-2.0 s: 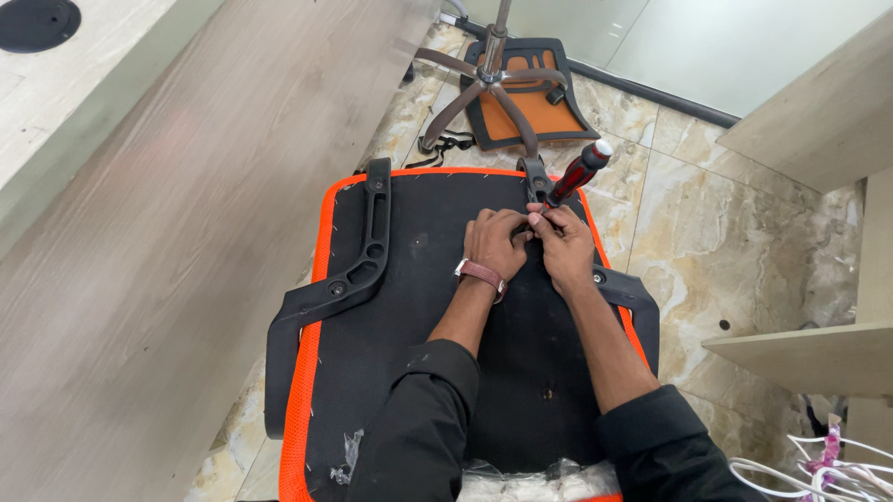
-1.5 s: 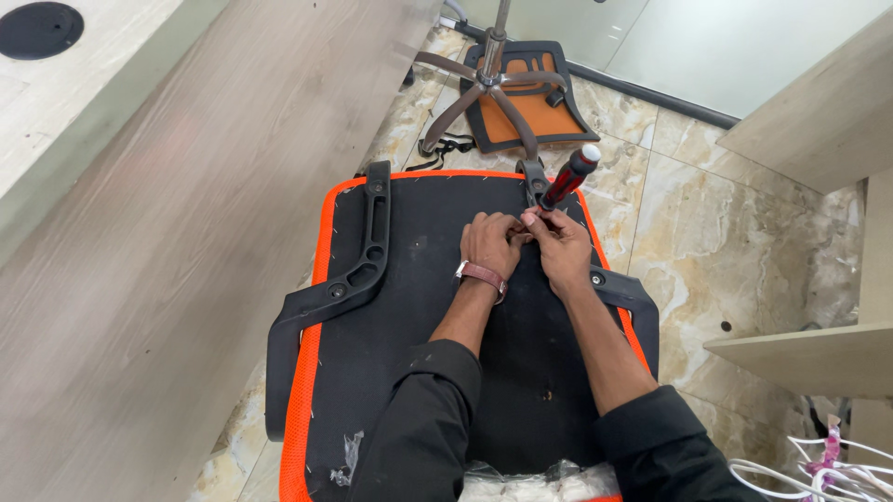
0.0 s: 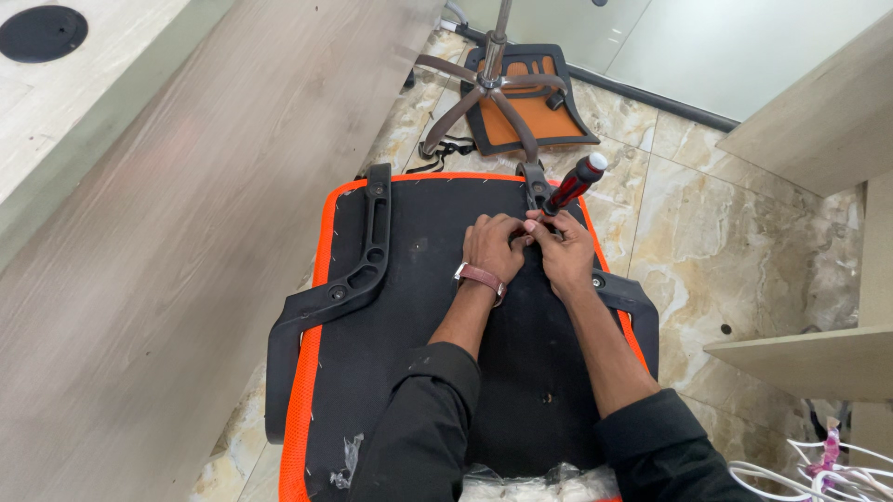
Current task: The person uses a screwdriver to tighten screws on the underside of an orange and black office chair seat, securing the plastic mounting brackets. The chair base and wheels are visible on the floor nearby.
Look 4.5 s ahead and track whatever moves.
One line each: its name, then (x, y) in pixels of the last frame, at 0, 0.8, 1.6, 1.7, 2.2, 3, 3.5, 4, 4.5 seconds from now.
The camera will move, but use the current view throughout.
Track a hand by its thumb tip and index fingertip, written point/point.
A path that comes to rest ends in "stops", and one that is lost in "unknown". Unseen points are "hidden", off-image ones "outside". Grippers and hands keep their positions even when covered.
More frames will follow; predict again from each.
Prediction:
right hand: (528, 227)/(528, 219) (533, 225)/(533, 220) (526, 229)/(528, 215) (522, 227)/(524, 220) (535, 217)/(540, 200) (541, 211)/(557, 182) (545, 201)/(552, 180) (539, 205)/(548, 181) (558, 199)/(562, 180)

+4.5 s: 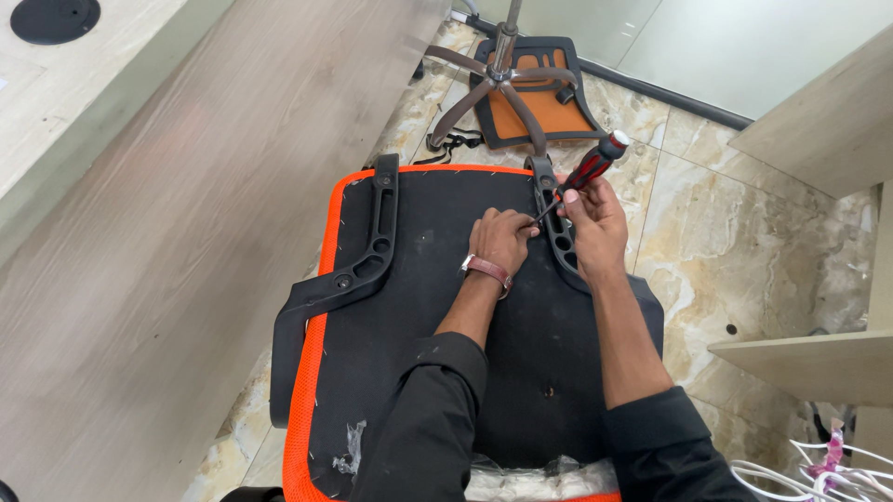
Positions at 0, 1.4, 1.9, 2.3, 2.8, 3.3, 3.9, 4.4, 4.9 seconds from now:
red and black screwdriver: (582, 174) (585, 180) (585, 179) (584, 178) (577, 175) (587, 183) (592, 186) (587, 186) (599, 192)
right hand: (567, 192)/(571, 173) (560, 200)/(572, 169) (556, 199)/(570, 177) (557, 198)/(574, 182) (555, 208)/(568, 182) (560, 199)/(570, 173) (559, 201)/(579, 178) (555, 205)/(574, 185) (565, 199)/(583, 184)

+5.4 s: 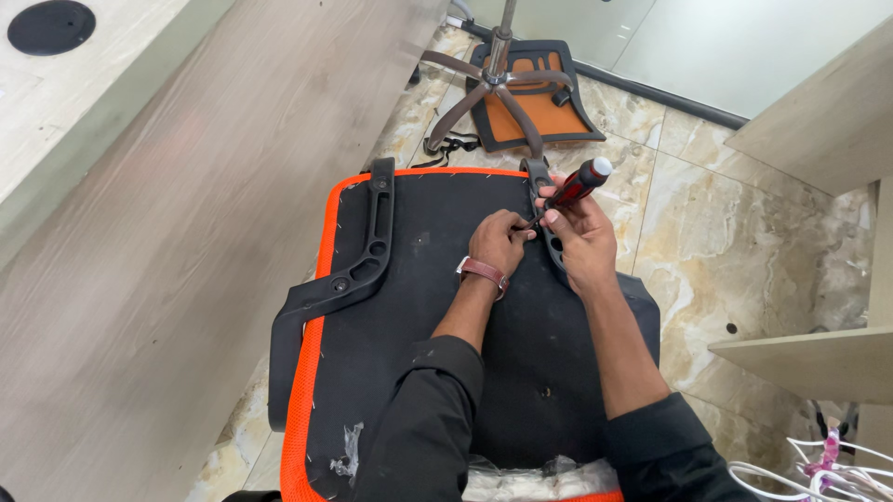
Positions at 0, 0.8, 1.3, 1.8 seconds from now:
red and black screwdriver: (569, 192) (591, 191) (575, 201) (625, 192)
right hand: (547, 215)/(556, 180) (559, 207)/(574, 183) (551, 220)/(568, 185) (599, 202)/(624, 179)

